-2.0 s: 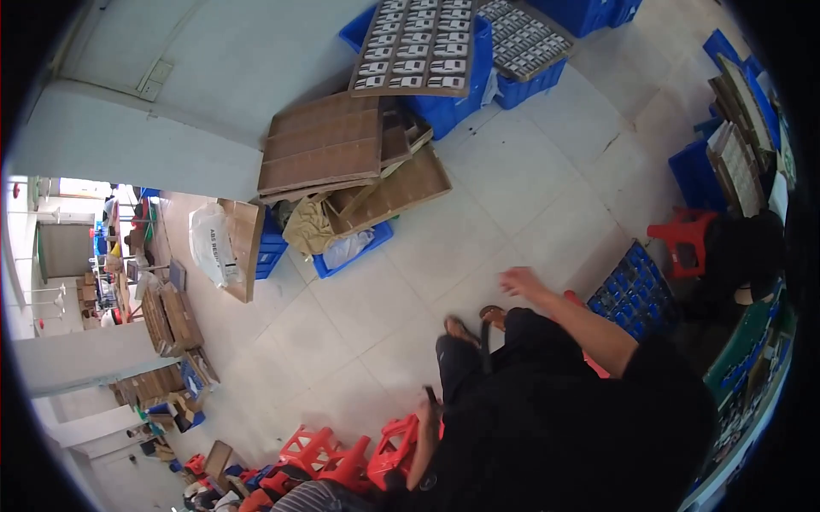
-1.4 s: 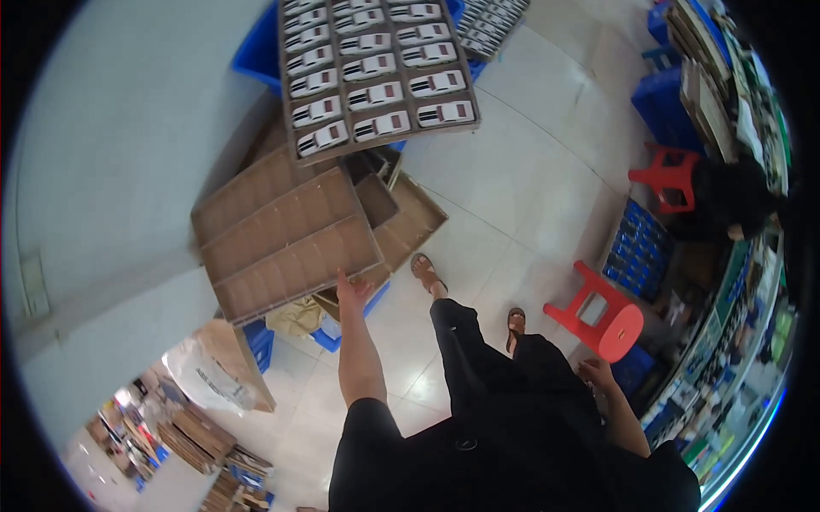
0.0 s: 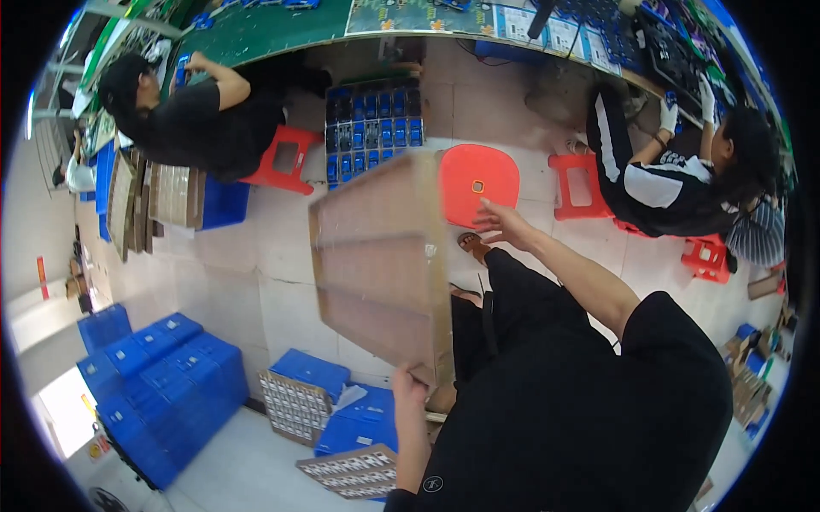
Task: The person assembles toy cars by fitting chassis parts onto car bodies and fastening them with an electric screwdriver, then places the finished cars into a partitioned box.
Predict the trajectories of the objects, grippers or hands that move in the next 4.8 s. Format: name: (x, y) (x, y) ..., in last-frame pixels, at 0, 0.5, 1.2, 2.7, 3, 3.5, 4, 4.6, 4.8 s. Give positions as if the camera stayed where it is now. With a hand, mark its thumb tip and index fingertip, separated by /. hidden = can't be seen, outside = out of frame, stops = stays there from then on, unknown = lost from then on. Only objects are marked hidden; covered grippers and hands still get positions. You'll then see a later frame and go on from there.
brown partitioned cardboard tray: (382, 266) (374, 190) (368, 136) stops
blue toy car with black chassis: (446, 5) (446, 5) (446, 5) (446, 5) (448, 15) (374, 60) hidden hidden hidden
left hand: (411, 361)/(412, 347) (313, 255)/(317, 250) (344, 250)/(339, 247) (434, 23)/(424, 29) (448, 14)/(429, 24) (361, 68)/(358, 67) unknown
right hand: (483, 205)/(477, 217) (457, 205)/(458, 197) (479, 291)/(485, 292) (561, 142)/(559, 143) (508, 86)/(508, 87) (455, 30)/(455, 26) (482, 24)/(477, 24) (448, 28)/(450, 29) (446, 28)/(447, 29)

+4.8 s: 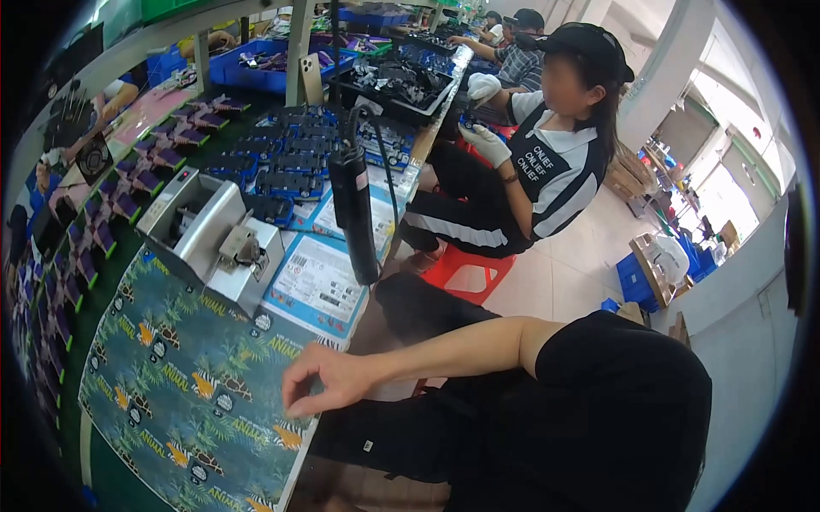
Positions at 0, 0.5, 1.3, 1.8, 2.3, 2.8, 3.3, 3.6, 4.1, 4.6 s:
right hand: (297, 415)/(294, 409) (323, 415)/(322, 413) (452, 134)/(448, 129) (641, 163)/(651, 163) (548, 273)/(542, 279) (451, 305)/(431, 306) (511, 224)/(505, 222) (471, 307)/(456, 292) (443, 349)/(425, 337) (440, 371)/(416, 363)

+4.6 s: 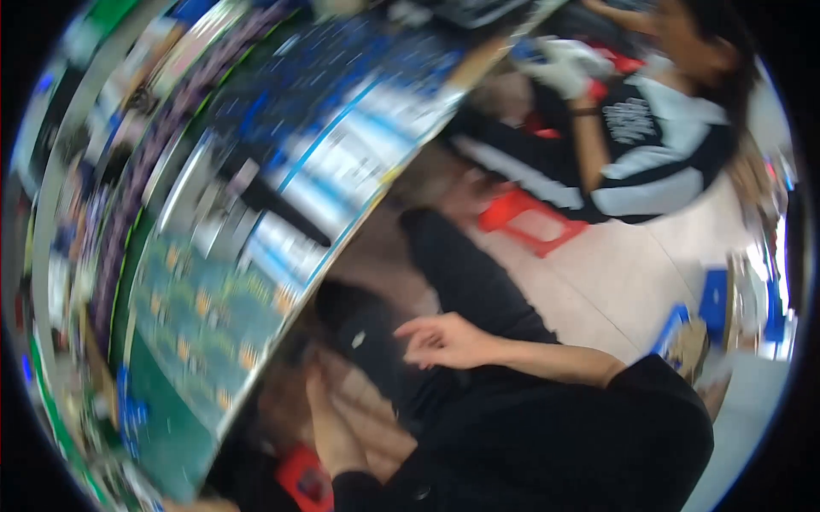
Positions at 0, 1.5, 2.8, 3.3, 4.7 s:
blue toy car with black chassis: hidden (391, 77) (450, 308) (451, 305) (450, 225)
left hand: (320, 360)/(321, 358) (342, 387)/(340, 385) (458, 303)/(448, 283) (458, 301)/(450, 283) (409, 225)/(434, 206)
right hand: (414, 356)/(398, 334) (403, 98)/(409, 75) (440, 285)/(435, 286) (445, 284)/(438, 286) (458, 245)/(465, 215)

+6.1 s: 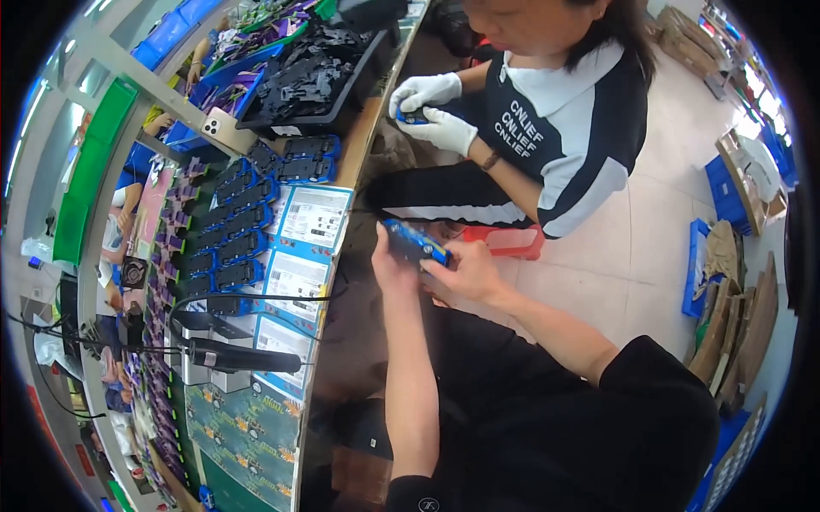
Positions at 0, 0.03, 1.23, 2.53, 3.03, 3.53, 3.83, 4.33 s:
blue toy car with black chassis: (307, 169) (307, 169) hidden (326, 241) (391, 348) (382, 366) (381, 370) (388, 368)
left hand: (374, 228)/(395, 224) (374, 237)/(394, 233) (382, 344)/(381, 341) (368, 383)/(360, 375) (363, 352)/(370, 329) (344, 375)/(361, 354) (344, 375)/(361, 357) (356, 377)/(367, 355)
right hand: (429, 264)/(442, 263) (428, 272)/(440, 273) (405, 414)/(415, 413) (352, 252)/(333, 226) (412, 371)/(410, 327) (409, 382)/(403, 347) (411, 387)/(403, 355) (419, 378)/(407, 352)

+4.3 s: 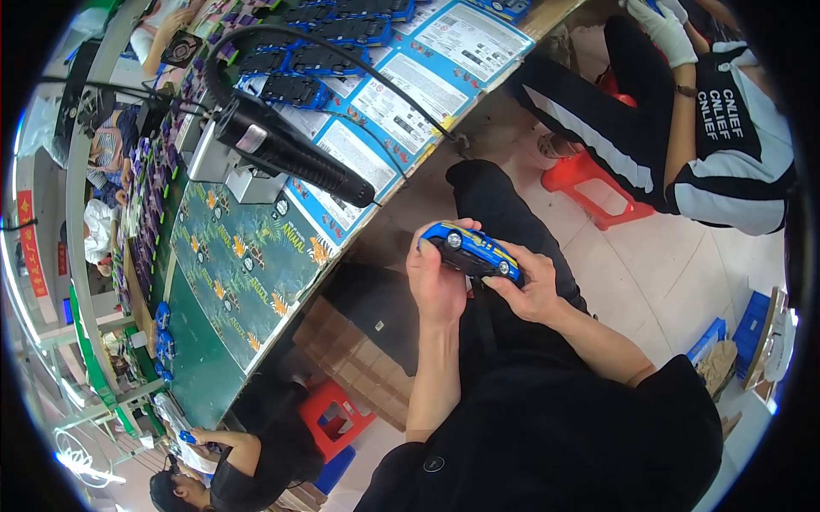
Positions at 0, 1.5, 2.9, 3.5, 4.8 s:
blue toy car with black chassis: (471, 253) (464, 263) (291, 256) (298, 236) (301, 236)
black electric screwdriver: (295, 152) (295, 152) (291, 151) (161, 162) (213, 186)
left hand: (422, 245)/(446, 225) (453, 248)/(463, 236) (269, 247)/(276, 230) (283, 220)/(284, 205) (289, 213)/(285, 201)
right hand: (488, 281)/(491, 244) (440, 230)/(451, 235) (270, 178)/(266, 133) (148, 181)/(165, 172) (201, 233)/(214, 212)

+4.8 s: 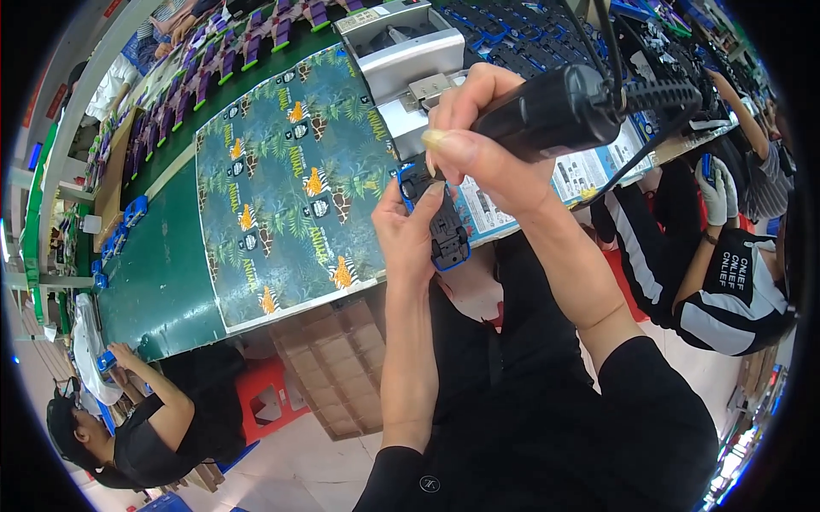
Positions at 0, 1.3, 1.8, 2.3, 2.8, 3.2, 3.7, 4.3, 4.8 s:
blue toy car with black chassis: (433, 214) (402, 207) (400, 212) (398, 210) (388, 230) (380, 236) (380, 243) (374, 348) (368, 316)
black electric screwdriver: (532, 120) (530, 80) (505, 143) (507, 165) (552, 133) (509, 127) (520, 130) (566, 124) (577, 146)
left hand: (438, 184)/(431, 168) (407, 199)/(387, 167) (409, 200)/(393, 167) (409, 203)/(394, 165) (347, 203)/(381, 186) (338, 220)/(370, 189) (346, 239)/(365, 191) (372, 339)/(374, 310) (353, 317)/(355, 314)
right hand: (428, 144)/(461, 135) (484, 64)/(481, 97) (439, 208)/(462, 199) (427, 279)/(450, 240) (514, 169)/(531, 169) (487, 140)/(500, 143) (484, 148)/(497, 146) (545, 117)/(536, 118) (582, 122)/(564, 125)

